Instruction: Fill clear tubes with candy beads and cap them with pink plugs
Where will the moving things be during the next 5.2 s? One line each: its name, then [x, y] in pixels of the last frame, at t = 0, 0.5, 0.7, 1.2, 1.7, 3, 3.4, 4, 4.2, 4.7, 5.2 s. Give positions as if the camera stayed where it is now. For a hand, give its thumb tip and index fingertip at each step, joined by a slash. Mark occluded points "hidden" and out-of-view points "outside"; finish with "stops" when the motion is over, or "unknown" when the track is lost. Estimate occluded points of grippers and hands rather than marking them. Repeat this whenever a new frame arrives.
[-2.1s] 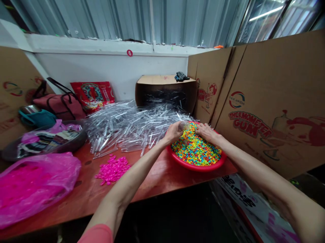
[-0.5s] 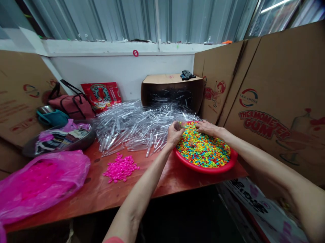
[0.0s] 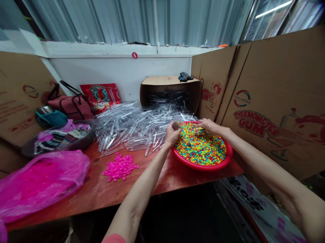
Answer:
small bunch of clear tubes: [201, 126] [201, 128] [203, 125] [200, 134] [199, 136] [201, 133] [202, 130] [204, 126] [204, 134] [208, 125] hidden
right hand: [201, 131]/[199, 133] [196, 136]/[194, 134] [198, 131]/[197, 128] [199, 140]/[196, 139] [201, 138]/[200, 140] [203, 133]/[201, 134] unknown

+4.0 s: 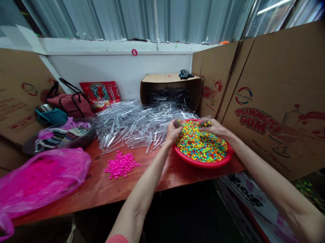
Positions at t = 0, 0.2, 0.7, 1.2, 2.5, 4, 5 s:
bundle of clear tubes: [177, 124] [177, 123] [177, 123] [177, 123] [177, 124] [187, 111] [172, 127]
small bunch of clear tubes: [205, 124] [205, 131] [210, 123] hidden [195, 120] [203, 120] [197, 123]
left hand: [183, 127]/[181, 124] [184, 127]/[181, 124] [184, 127]/[181, 125] [183, 127]/[181, 126] [184, 127]/[181, 125] [198, 111]/[193, 109] [182, 127]/[175, 122]
right hand: [199, 129]/[199, 126] [206, 130]/[204, 132] [202, 128]/[203, 124] unknown

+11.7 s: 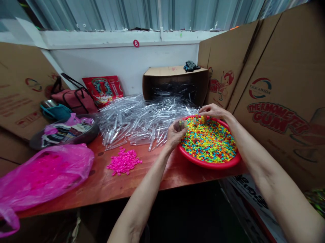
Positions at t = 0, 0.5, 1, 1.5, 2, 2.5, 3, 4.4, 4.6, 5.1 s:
right hand: [201, 115]/[199, 114] [210, 136]/[212, 135] [207, 136]/[207, 138] [205, 135]/[205, 133] [207, 140]/[204, 137] [209, 136]/[212, 136] [208, 136]/[210, 137] [200, 127]/[201, 126] [208, 120]/[209, 118] [206, 112]/[207, 110]

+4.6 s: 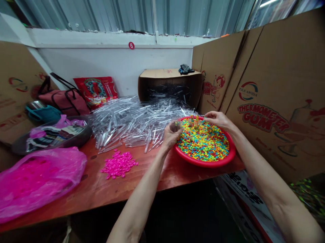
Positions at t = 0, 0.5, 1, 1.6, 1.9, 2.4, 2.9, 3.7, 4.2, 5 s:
right hand: [203, 121]/[203, 119] [200, 113]/[201, 111] [203, 118]/[203, 116] [191, 142]/[190, 141] [196, 128]/[196, 127] [198, 137]/[199, 140] [199, 126]/[196, 125] [202, 125]/[199, 124] [205, 139]/[210, 138] [202, 132]/[197, 129]

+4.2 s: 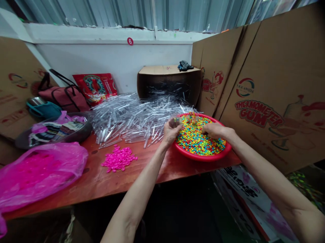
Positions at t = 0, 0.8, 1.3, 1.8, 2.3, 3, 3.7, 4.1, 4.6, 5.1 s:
bundle of clear tubes: [175, 122] [174, 122] [174, 123] [175, 122] [175, 122] [180, 117] [194, 119] [208, 111] [223, 108] [224, 108]
left hand: [185, 124]/[180, 123] [186, 124]/[180, 123] [185, 124]/[180, 123] [186, 124]/[180, 123] [186, 124]/[180, 123] [190, 123]/[179, 108] [201, 134]/[190, 112] [197, 127]/[191, 111] [205, 154]/[204, 130] [211, 148]/[211, 134]
right hand: [203, 134]/[207, 134] [199, 127]/[195, 125] [206, 113]/[203, 110] [197, 134]/[196, 134] [206, 112]/[204, 108] [194, 121]/[190, 113] [187, 125]/[186, 123] [198, 115]/[198, 113] [215, 109]/[216, 106] [215, 108]/[215, 106]

